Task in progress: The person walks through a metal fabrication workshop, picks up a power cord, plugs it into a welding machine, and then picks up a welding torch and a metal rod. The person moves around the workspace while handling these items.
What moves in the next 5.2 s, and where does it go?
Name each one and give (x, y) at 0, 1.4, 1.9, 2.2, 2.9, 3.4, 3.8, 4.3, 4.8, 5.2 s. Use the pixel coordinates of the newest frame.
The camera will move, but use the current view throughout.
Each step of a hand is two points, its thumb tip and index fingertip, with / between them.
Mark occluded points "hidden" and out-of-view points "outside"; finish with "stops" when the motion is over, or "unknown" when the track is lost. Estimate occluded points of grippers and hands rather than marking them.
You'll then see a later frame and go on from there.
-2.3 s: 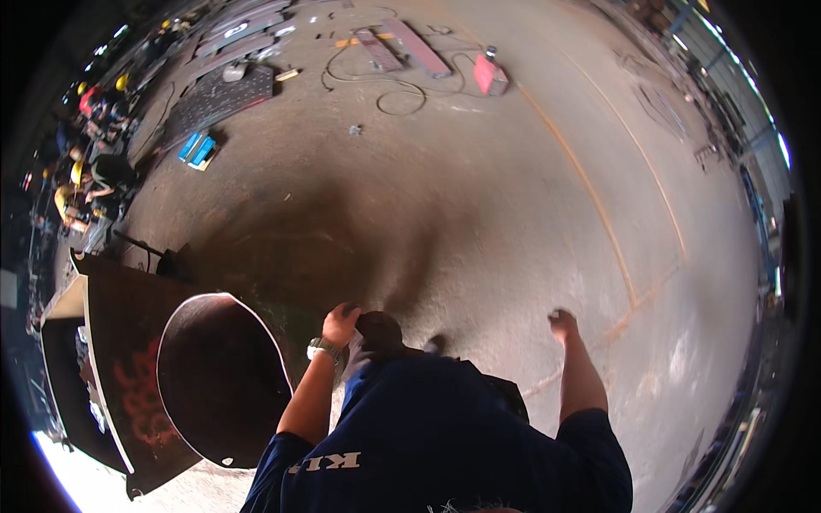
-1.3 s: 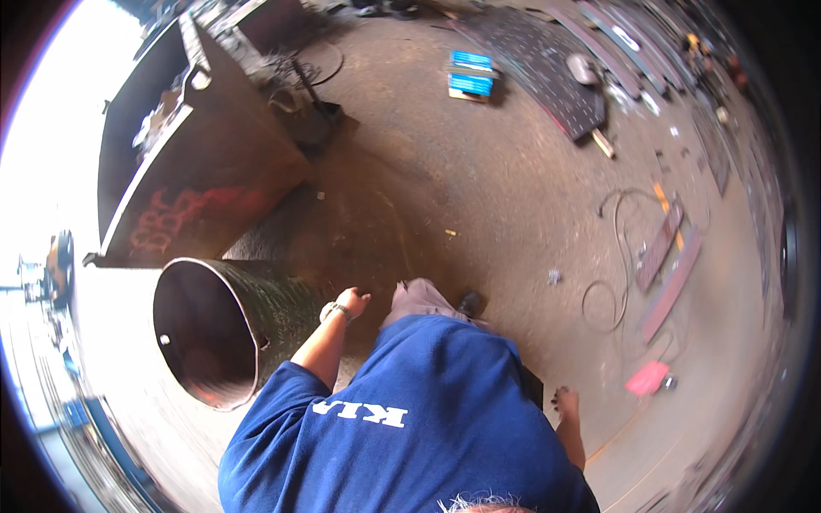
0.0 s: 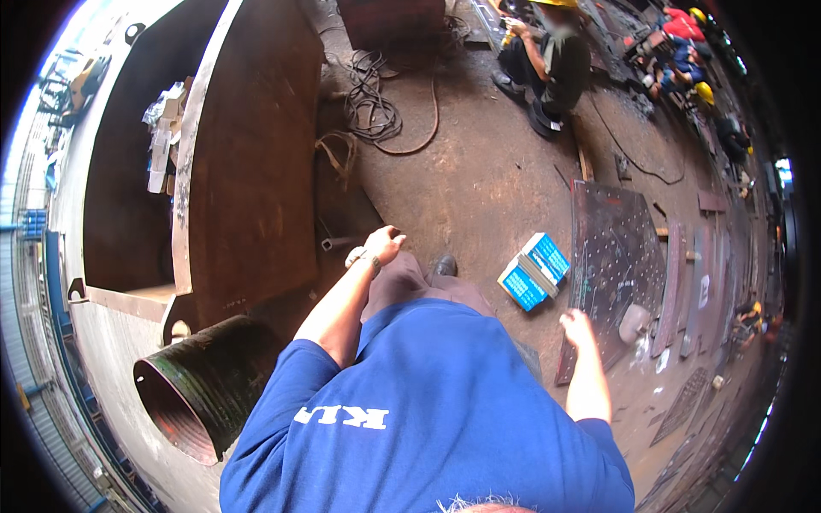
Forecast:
grey power cord with red industrial plug: (369, 105) (369, 105) (369, 105) (369, 105) (361, 98) (365, 99) (372, 97) (337, 83) (324, 92) (359, 123)
left hand: (405, 237)/(397, 231) (361, 104)/(357, 111) (384, 90)/(380, 96) (373, 102)/(368, 108) (360, 91)/(359, 107) (357, 98)/(358, 99) (370, 100)/(367, 105) (330, 90)/(326, 91) (328, 99)/(320, 104) (359, 122)/(356, 129)
right hand: (562, 317)/(567, 312) (494, 48)/(495, 54) (487, 77)/(483, 87) (510, 83)/(510, 92) (518, 96)/(521, 100) (523, 95)/(523, 98) (546, 105)/(545, 110) (571, 187)/(574, 191) (576, 148)/(573, 144) (584, 188)/(583, 185)

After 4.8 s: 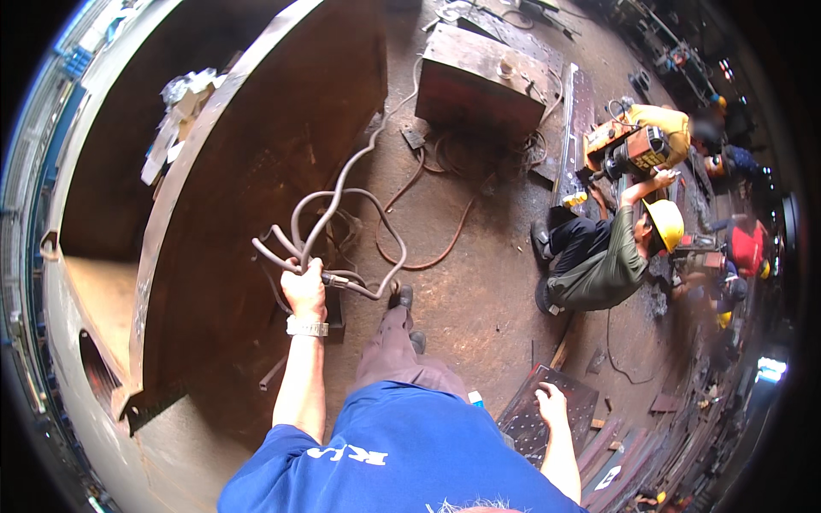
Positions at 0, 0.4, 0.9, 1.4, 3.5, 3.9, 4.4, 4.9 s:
grey power cord with red industrial plug: (321, 237) (341, 300) (386, 329) (437, 378) outside outside (683, 497) (697, 487)
left hand: (318, 259)/(307, 258) (339, 298)/(333, 301) (361, 313)/(365, 317) (406, 321)/(408, 329) (652, 445)/(665, 443) (714, 459)/(717, 444) (716, 441)/(716, 438) (727, 427)/(728, 423)
right hand: (539, 393)/(542, 384) (519, 427)/(522, 420) (364, 362)/(381, 339) (452, 416)/(456, 414) unknown

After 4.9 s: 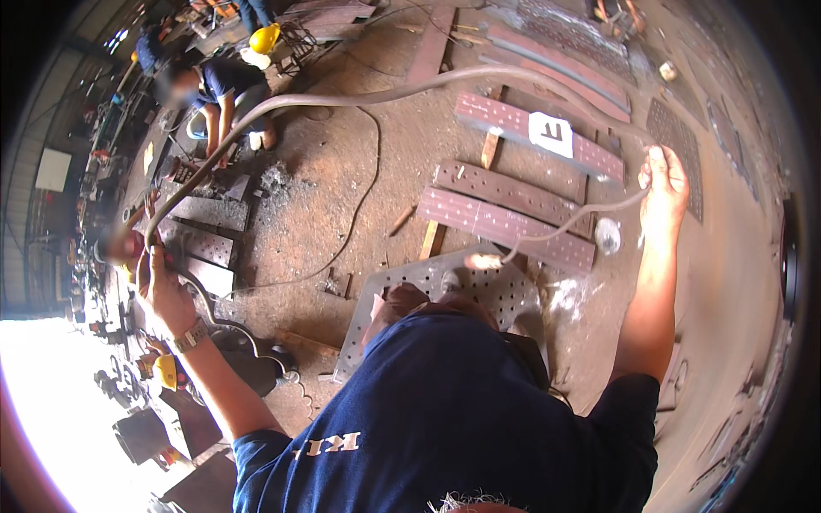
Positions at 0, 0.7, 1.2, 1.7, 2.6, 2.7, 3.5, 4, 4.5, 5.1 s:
grey power cord with red industrial plug: (372, 97) (385, 8) (316, 39) (327, 37) outside outside outside outside outside outside
left hand: (155, 252)/(156, 242) (296, 110)/(295, 110) (321, 95)/(315, 99) (359, 42)/(352, 46) outside outside (337, 44)/(335, 46) (351, 38)/(348, 40) outside outside
right hand: (653, 150)/(647, 146) outside outside outside outside outside outside outside outside outside

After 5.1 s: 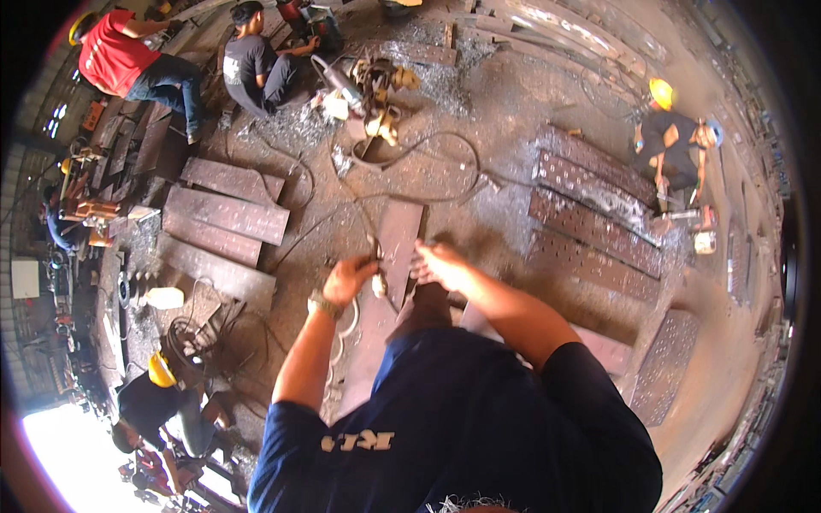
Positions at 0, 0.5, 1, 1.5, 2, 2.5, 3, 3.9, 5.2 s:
grey power cord with red industrial plug: (375, 269) (387, 221) (354, 196) (330, 189) (352, 160) (370, 115) (325, 40) (355, 102) (326, 174)
left hand: (374, 266)/(376, 263) (377, 308)/(380, 296) (322, 168)/(337, 171) (356, 180)/(349, 185) (373, 155)/(352, 158) (377, 125)/(351, 117) (332, 48)/(310, 46) (362, 116)/(343, 107) (341, 169)/(338, 172)
right hand: (414, 242)/(411, 258) (393, 181)/(389, 191) (400, 223)/(398, 225) (414, 174)/(413, 174) (447, 141)/(444, 137) (395, 129)/(376, 110) (330, 45)/(324, 21) (358, 110)/(350, 85) (348, 143)/(347, 138)

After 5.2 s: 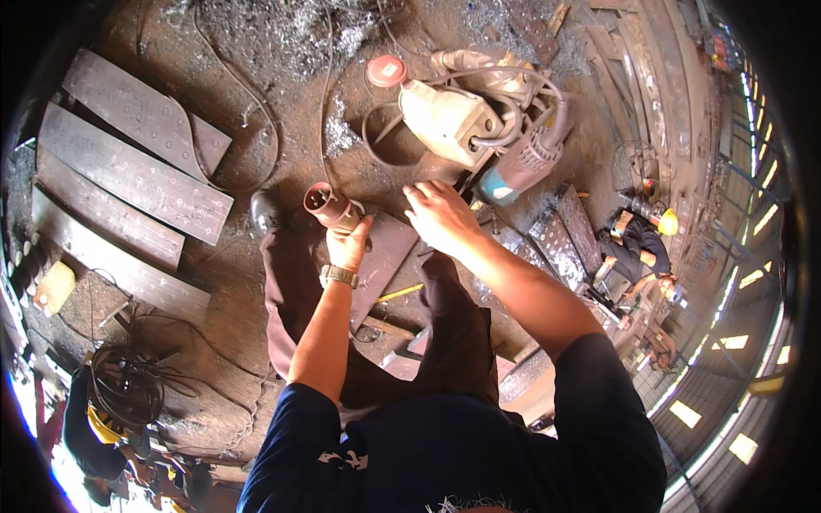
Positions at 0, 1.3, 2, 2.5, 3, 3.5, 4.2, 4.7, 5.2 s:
grey power cord with red industrial plug: (336, 210) (327, 200) (339, 213) (354, 209) (356, 200) (338, 166) (372, 148) (375, 160) (355, 153)
left hand: (369, 219)/(361, 219) (363, 206)/(356, 202) (357, 211)/(340, 197) (357, 204)/(348, 185) (343, 196)/(328, 181) (352, 161)/(366, 158) (361, 134)/(378, 136) (357, 151)/(367, 151) (361, 149)/(374, 148)
right hand: (414, 209)/(413, 188) (413, 194)/(415, 185) (430, 235)/(430, 222) (371, 253)/(381, 217) (353, 217)/(374, 187) (375, 231)/(397, 202) (471, 287)/(476, 274) (481, 290)/(486, 275) (500, 283)/(502, 280)

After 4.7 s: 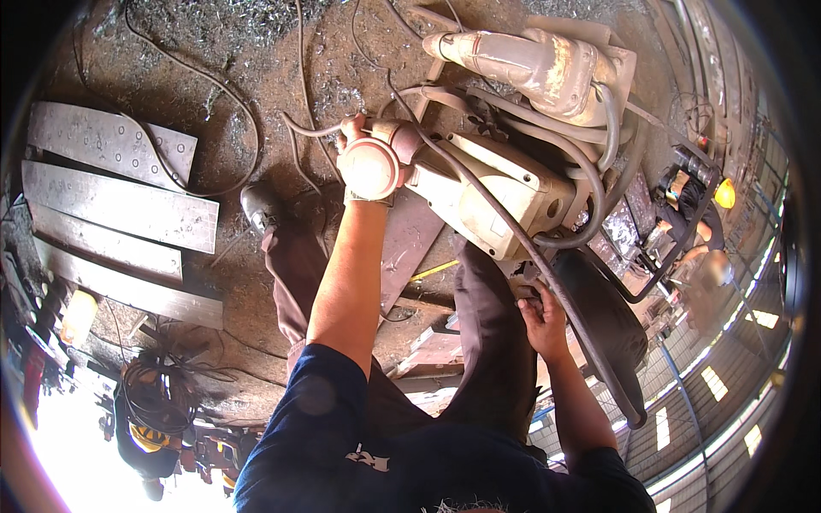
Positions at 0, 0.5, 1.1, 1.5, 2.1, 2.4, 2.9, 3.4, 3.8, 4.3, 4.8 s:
grey power cord with red industrial plug: (378, 132) (342, 134) (351, 135) (354, 124) (357, 124) (357, 119) (358, 120) (358, 122) (358, 126) (369, 125) (352, 121)
left hand: (351, 123)/(366, 120) (351, 125)/(368, 123) (362, 118)/(376, 112) (364, 109)/(373, 106) (370, 110)/(383, 100) (368, 105)/(382, 97) (367, 104)/(377, 96) (367, 106)/(380, 98) (366, 110)/(383, 100) (370, 108)/(386, 97) (363, 109)/(378, 103)
right hand: (526, 301)/(534, 282) (550, 296)/(553, 287) (576, 285)/(580, 273) (591, 287)/(599, 269) (585, 290)/(593, 268) (583, 289)/(590, 267) (577, 291)/(581, 274) (575, 290)/(582, 263) (569, 291)/(575, 266) (567, 289)/(573, 265) (602, 309)/(627, 281)

